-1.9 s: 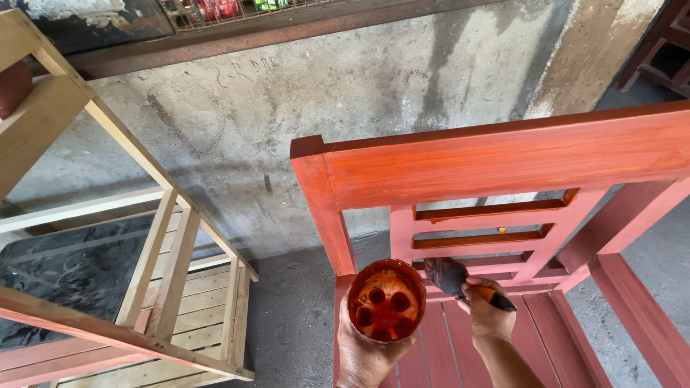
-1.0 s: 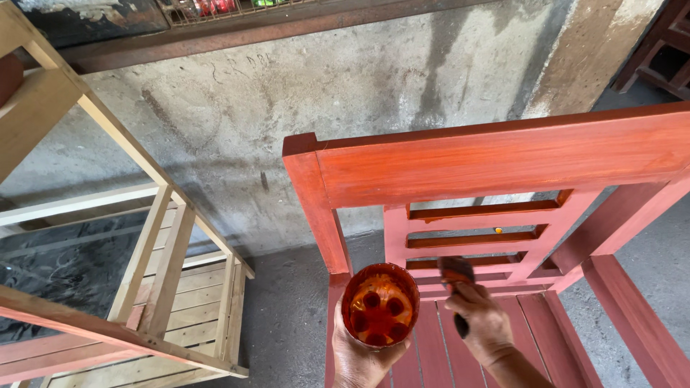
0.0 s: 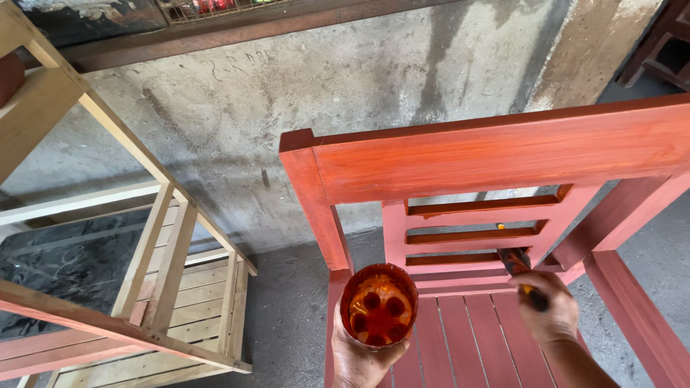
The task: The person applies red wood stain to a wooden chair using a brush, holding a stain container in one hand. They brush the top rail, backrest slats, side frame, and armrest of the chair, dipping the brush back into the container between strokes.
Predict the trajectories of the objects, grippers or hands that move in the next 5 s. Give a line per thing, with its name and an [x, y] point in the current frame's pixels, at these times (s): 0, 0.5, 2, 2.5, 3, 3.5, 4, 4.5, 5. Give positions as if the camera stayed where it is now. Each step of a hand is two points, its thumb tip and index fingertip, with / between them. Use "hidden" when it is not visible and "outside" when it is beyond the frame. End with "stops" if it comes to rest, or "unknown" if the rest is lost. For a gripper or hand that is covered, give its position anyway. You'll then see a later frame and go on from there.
cut plastic bottle of red stain: [379, 306] [382, 300] [367, 289] [371, 299] [362, 298] [369, 298] [381, 293] [383, 303] [375, 309]
paintbrush with black and yellow handle: [524, 279] [528, 281] [496, 279] [458, 312] [445, 301] [441, 302] [486, 305] [500, 304] [500, 289]
left hand: [407, 343]/[365, 288] [410, 336]/[364, 280] [398, 325]/[354, 274] [396, 333]/[356, 277] [386, 330]/[351, 282] [395, 333]/[359, 283] [409, 326]/[369, 280] [414, 336]/[372, 292] [410, 337]/[370, 296]
right hand: [519, 290]/[513, 283] [527, 294]/[522, 288] [497, 282]/[499, 277] [467, 308]/[466, 307] [439, 297]/[443, 293] [438, 303]/[441, 299] [486, 317]/[476, 310] [499, 314]/[494, 309] [497, 293]/[491, 294]

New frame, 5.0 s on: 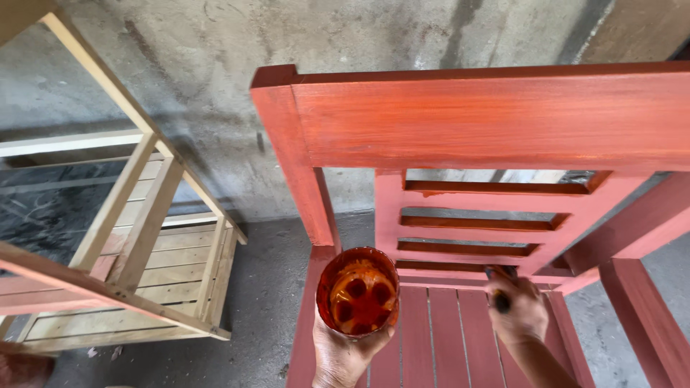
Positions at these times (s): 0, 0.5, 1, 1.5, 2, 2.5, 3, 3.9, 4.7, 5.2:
cut plastic bottle of red stain: [358, 292] [326, 292] [312, 277] [318, 275] [311, 285] [339, 254] [364, 244] [333, 254] [348, 257] [358, 260]
paintbrush with black and yellow handle: [499, 287] [415, 312] [408, 258] [422, 247] [401, 297] [428, 244] [581, 256] [489, 260] [451, 269] [605, 296]
left hand: [392, 327]/[354, 278] [366, 323]/[321, 280] [353, 304]/[306, 262] [289, 281]/[317, 263] [346, 317]/[303, 270] [312, 244]/[336, 242] [403, 284]/[360, 226] [355, 287]/[329, 241] [379, 297]/[349, 241] [394, 300]/[353, 241]
right hand: [496, 291]/[489, 291] [425, 330]/[416, 327] [415, 264]/[408, 264] [422, 279]/[417, 271] [412, 317]/[399, 313] [424, 263]/[421, 255] [571, 264]/[581, 264] [480, 268]/[484, 262] [445, 278]/[448, 271] [588, 294]/[595, 301]

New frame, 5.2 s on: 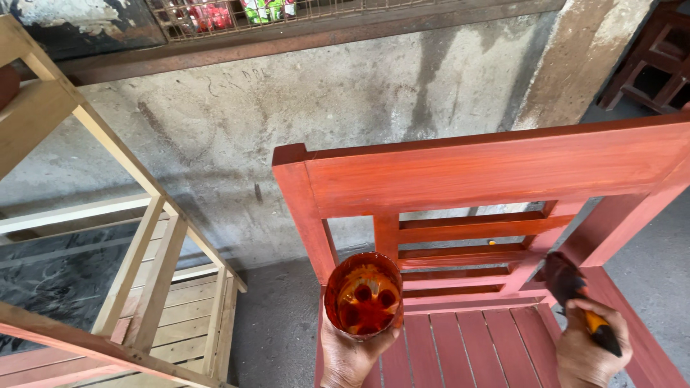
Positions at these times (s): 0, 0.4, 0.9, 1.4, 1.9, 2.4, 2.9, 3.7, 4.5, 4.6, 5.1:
cut plastic bottle of red stain: [363, 295] [351, 302] [329, 301] [341, 304] [349, 301] [356, 303] [358, 304] [369, 299] [371, 298] [367, 295] [361, 297]
paintbrush with black and yellow handle: [580, 303] [484, 295] [415, 307] [414, 325] [495, 307] [511, 308] [416, 324] [484, 310] [429, 307] [468, 301] [489, 292]
left hand: [400, 328]/[357, 279] [385, 335]/[346, 286] [364, 329]/[334, 291] [376, 336]/[334, 291] [383, 329]/[345, 288] [389, 336]/[351, 294] [391, 337]/[352, 295] [404, 335]/[362, 289] [406, 330]/[365, 287] [403, 328]/[361, 287] [401, 325]/[358, 285]
right hand: [566, 303]/[572, 309] [472, 299]/[473, 298] [412, 321]/[410, 315] [412, 331]/[412, 331] [496, 313]/[494, 308] [500, 305]/[507, 304] [398, 319]/[399, 318] [471, 306]/[473, 306] [434, 317]/[422, 315] [469, 311]/[460, 306] [485, 296]/[485, 291]

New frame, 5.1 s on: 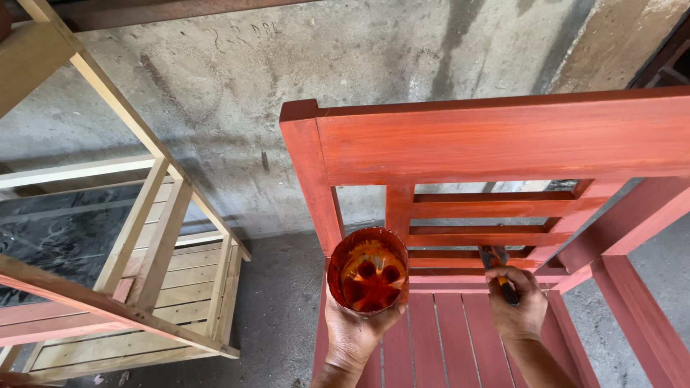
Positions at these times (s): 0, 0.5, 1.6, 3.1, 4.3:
cut plastic bottle of red stain: [368, 272] [364, 274] [336, 259] [333, 219] [260, 211]
paintbrush with black and yellow handle: [500, 275] [447, 287] [463, 281] [506, 211] [367, 215]
left hand: [408, 303]/[366, 259] [401, 306]/[357, 261] [375, 292]/[333, 244] [303, 219]/[333, 204] [308, 241]/[268, 201]
right hand: [495, 279]/[496, 274] [438, 288]/[438, 286] [457, 297]/[456, 290] [505, 226]/[508, 214] [352, 233]/[353, 227]

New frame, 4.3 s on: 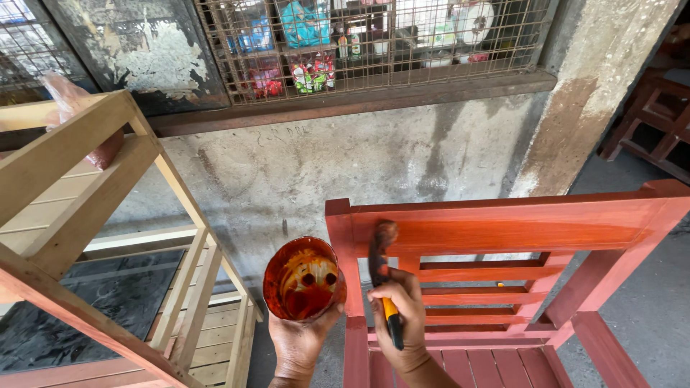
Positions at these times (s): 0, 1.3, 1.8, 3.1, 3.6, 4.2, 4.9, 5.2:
cut plastic bottle of red stain: [302, 280] [314, 283] [280, 291] [436, 274] [423, 276] [345, 309] [302, 339] [313, 338]
paintbrush with black and yellow handle: [384, 282] [482, 256] [346, 285] outside [599, 286] [512, 287] [368, 337] [376, 332]
left hand: [339, 304]/[307, 272] [352, 306]/[311, 276] [318, 312]/[278, 283] [474, 302]/[423, 261] [465, 301]/[416, 266] [385, 330]/[341, 300] [289, 355]/[297, 330] [348, 361]/[296, 326]
right hand: [372, 297]/[374, 292] [464, 266]/[468, 263] [338, 299]/[337, 297] [679, 283]/outside [584, 299]/[593, 295] [494, 293]/[502, 292] [367, 349]/[367, 346] [375, 347]/[373, 342]

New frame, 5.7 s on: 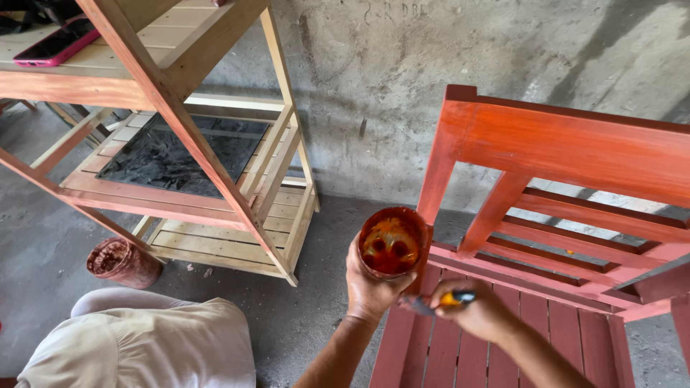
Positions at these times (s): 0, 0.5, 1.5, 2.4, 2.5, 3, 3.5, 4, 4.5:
cut plastic bottle of red stain: [392, 244] [424, 267] [394, 251] [370, 251] [372, 251] [370, 277] [355, 311] [357, 339] [372, 349]
paintbrush with black and yellow handle: [437, 303] [463, 270] [517, 246] [434, 246] [435, 253] [418, 326] outside outside outside
left hand: [417, 271]/[371, 228] [439, 298]/[399, 237] [410, 284]/[386, 235] [390, 285]/[362, 240] [393, 284]/[364, 239] [401, 311]/[361, 265] [385, 353]/[340, 298] outside/[345, 320] outside/[355, 328]
right hand: [436, 313]/[435, 307] [464, 285]/[457, 276] [531, 258]/[537, 252] [437, 257]/[433, 253] [432, 264]/[431, 260] [416, 335]/[416, 335] outside outside outside

